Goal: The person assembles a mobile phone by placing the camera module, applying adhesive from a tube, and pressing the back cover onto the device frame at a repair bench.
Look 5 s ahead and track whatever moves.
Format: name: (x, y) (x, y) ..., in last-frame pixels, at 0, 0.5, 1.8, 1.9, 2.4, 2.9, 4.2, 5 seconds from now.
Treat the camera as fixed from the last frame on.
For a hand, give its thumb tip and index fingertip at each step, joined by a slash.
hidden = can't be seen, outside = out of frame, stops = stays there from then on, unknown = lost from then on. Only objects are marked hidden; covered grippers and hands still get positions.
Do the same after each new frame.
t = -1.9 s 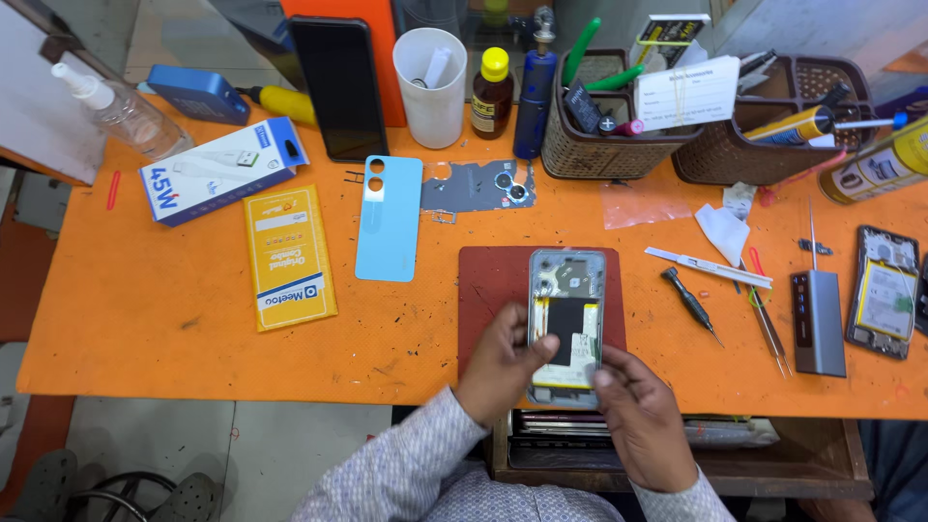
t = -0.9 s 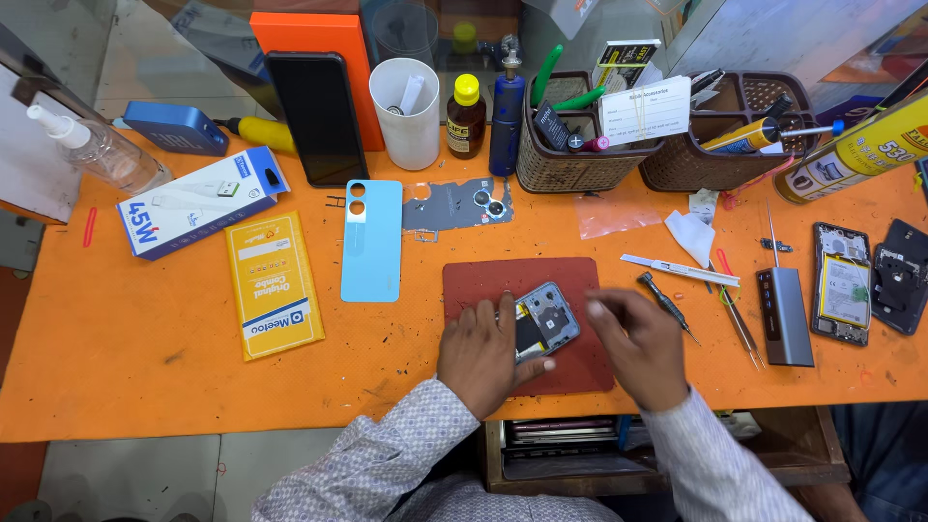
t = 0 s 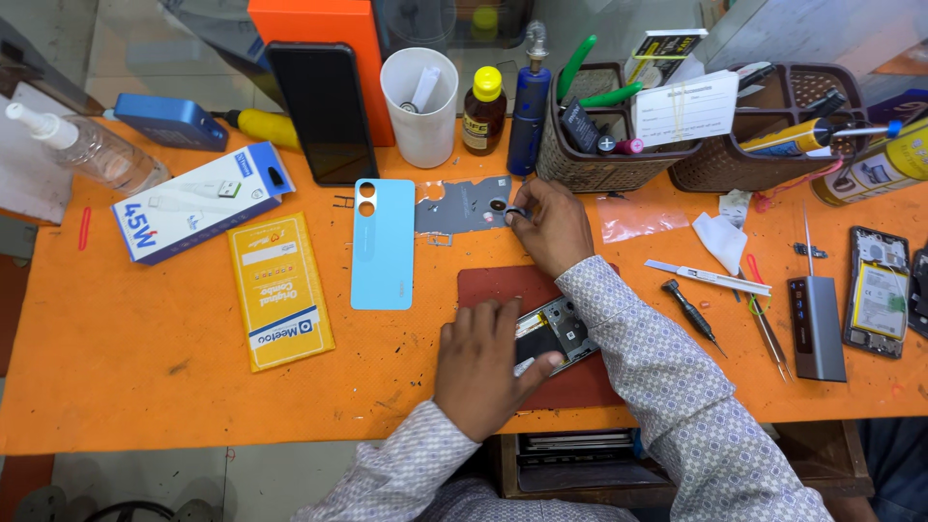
blue dual camera lens cover: (508, 209) (542, 302) (557, 302) (557, 302) (558, 304) (556, 304) (560, 389) (568, 400)
left hand: (555, 362)/(512, 304) (524, 310)/(520, 305) (544, 363)/(542, 319) (544, 361)/(541, 318) (542, 363)/(546, 316) (540, 363)/(545, 320) (557, 402)/(560, 375) (554, 405)/(554, 401)
right hand: (511, 218)/(524, 208) (560, 306)/(553, 284) (572, 321)/(570, 295) (573, 322)/(570, 296) (576, 330)/(571, 304) (573, 325)/(570, 292) (568, 418)/(578, 412) (597, 426)/(590, 417)

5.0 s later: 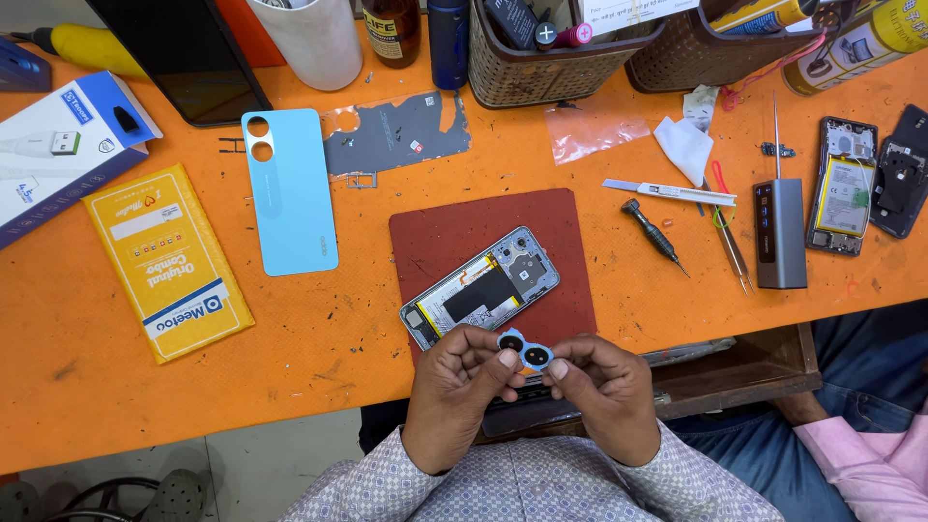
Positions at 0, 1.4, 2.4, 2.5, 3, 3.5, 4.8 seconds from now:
blue dual camera lens cover: (523, 349) (563, 349) (544, 350) (546, 352) (547, 374) (547, 399) (548, 352)
left hand: (509, 355)/(510, 349) (557, 348)/(555, 337) (539, 341)/(538, 331) (540, 345)/(541, 335) (547, 363)/(545, 353) (546, 380)/(552, 372) (539, 355)/(541, 343)
right hand: (558, 367)/(551, 358) (573, 343)/(581, 331) (558, 337)/(568, 331) (556, 340)/(569, 331) (569, 366)/(570, 351) (602, 331)/(605, 327) (554, 351)/(567, 345)

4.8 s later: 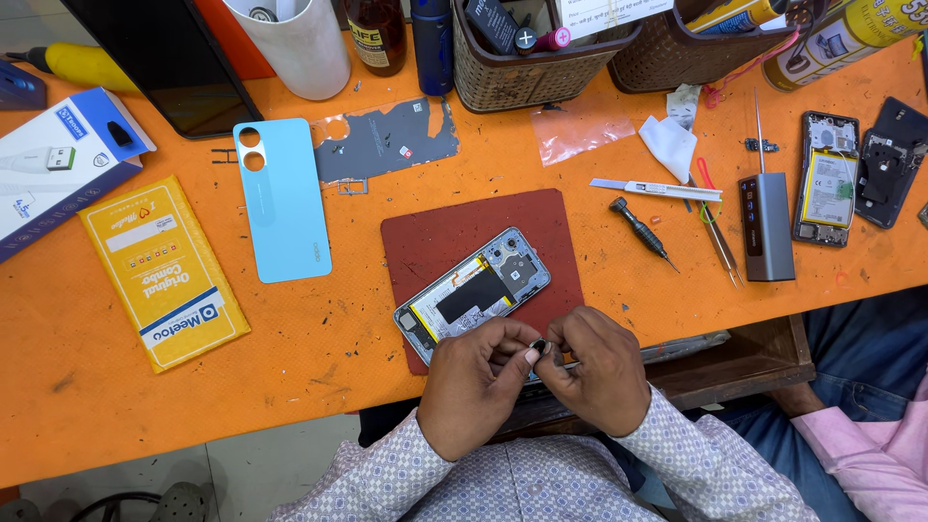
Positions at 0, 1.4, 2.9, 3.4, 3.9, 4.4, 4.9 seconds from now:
blue dual camera lens cover: (541, 351) (533, 356) (537, 353) (546, 336) (534, 339) (529, 345) (503, 321)
left hand: (532, 354)/(534, 342) (525, 350)/(526, 337) (522, 356)/(515, 332) (518, 340)/(511, 352) (522, 346)/(521, 347) (517, 357)/(512, 347) (488, 318)/(486, 323)
right hand: (547, 350)/(560, 343) (549, 352)/(550, 339) (548, 351)/(547, 350) (565, 327)/(555, 327) (547, 347)/(544, 337) (541, 352)/(547, 341) (514, 328)/(521, 314)

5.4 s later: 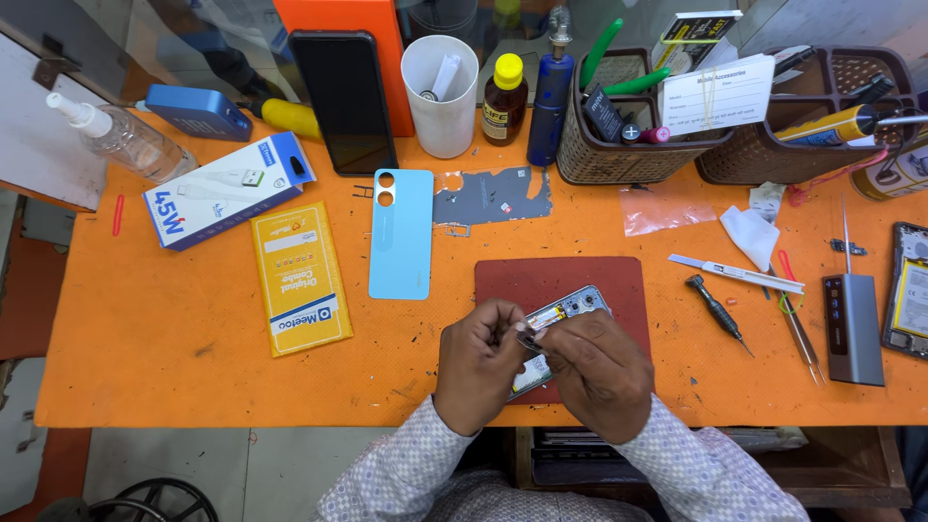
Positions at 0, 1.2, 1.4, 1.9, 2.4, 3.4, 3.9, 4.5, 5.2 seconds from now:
blue dual camera lens cover: (529, 339) (524, 299) (515, 309) (506, 317) (502, 312) (506, 315) (502, 313) (506, 310) (503, 331)
left hand: (525, 329)/(524, 335) (502, 312)/(503, 312) (494, 315)/(495, 317) (492, 316)/(488, 311) (487, 307)/(492, 314) (492, 315)/(492, 308) (489, 313)/(495, 317) (490, 306)/(491, 305) (482, 329)/(486, 336)
right hand: (543, 341)/(547, 334) (540, 308)/(532, 299) (527, 322)/(524, 313) (525, 337)/(522, 316) (521, 324)/(521, 309) (522, 326)/(523, 310) (516, 326)/(520, 309) (520, 326)/(522, 311) (532, 347)/(522, 334)

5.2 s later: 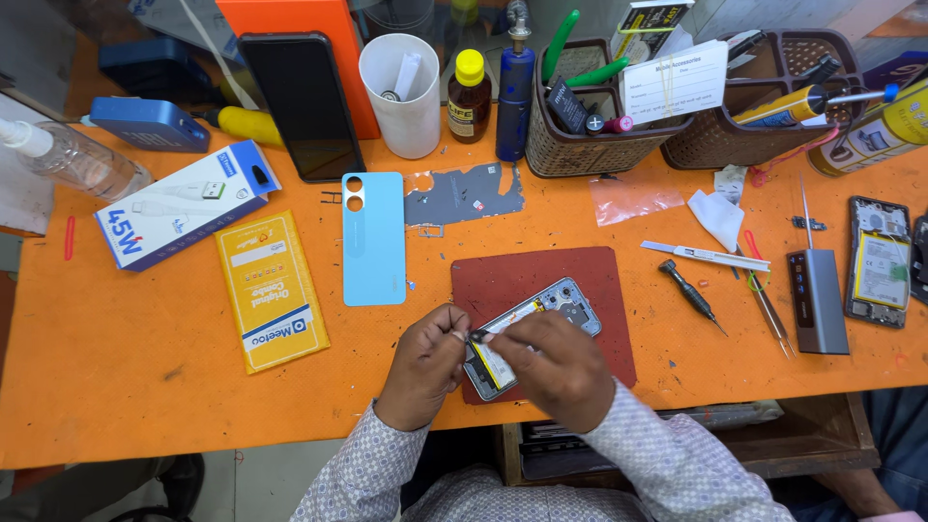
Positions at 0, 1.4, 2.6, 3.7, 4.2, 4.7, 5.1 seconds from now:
blue dual camera lens cover: (480, 336) (560, 296) stops
small SIM tray: (431, 232) (431, 232) (431, 232) (431, 232) (432, 232) (433, 256) (433, 275)
left hand: (459, 335)/(464, 342) (548, 313)/(542, 299) (546, 336)/(548, 305) (352, 256)/(308, 219) (431, 287)/(424, 272) (416, 264)/(431, 254) (440, 272)/(434, 250)
right hand: (510, 350)/(498, 338) (580, 302)/(577, 283) (582, 331)/(570, 283) (585, 337)/(580, 318) (445, 238)/(448, 221) (434, 283)/(437, 269) (482, 211)/(477, 196)

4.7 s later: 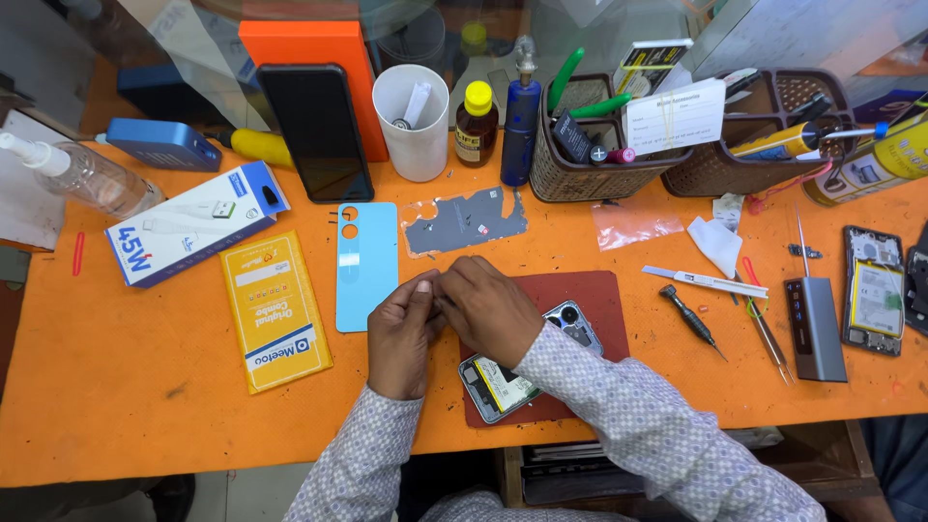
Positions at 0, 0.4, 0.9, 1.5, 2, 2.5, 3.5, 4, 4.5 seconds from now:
small SIM tray: (442, 278) (442, 296) (456, 292) (509, 320) (523, 332) (529, 337) (536, 353) (541, 331) (625, 333)
tiny red and white SIM card: (483, 229) (484, 228) (495, 261) (542, 301) (525, 327) hidden hidden hidden hidden
left hand: (425, 285)/(439, 275) (448, 294)/(442, 271) (464, 302)/(465, 285) (506, 334)/(499, 313) (519, 342)/(514, 328) (526, 347)/(521, 335) (528, 356)/(522, 354) (524, 334)/(529, 336) (564, 409)/(510, 337)
right hand: (442, 305)/(446, 290) (489, 234)/(485, 220) (495, 271)/(496, 261) (551, 305)/(545, 298) (531, 333)/(527, 322) (534, 337)/(528, 332) (537, 362)/(534, 342) (535, 335)/(541, 307) (619, 332)/(629, 321)

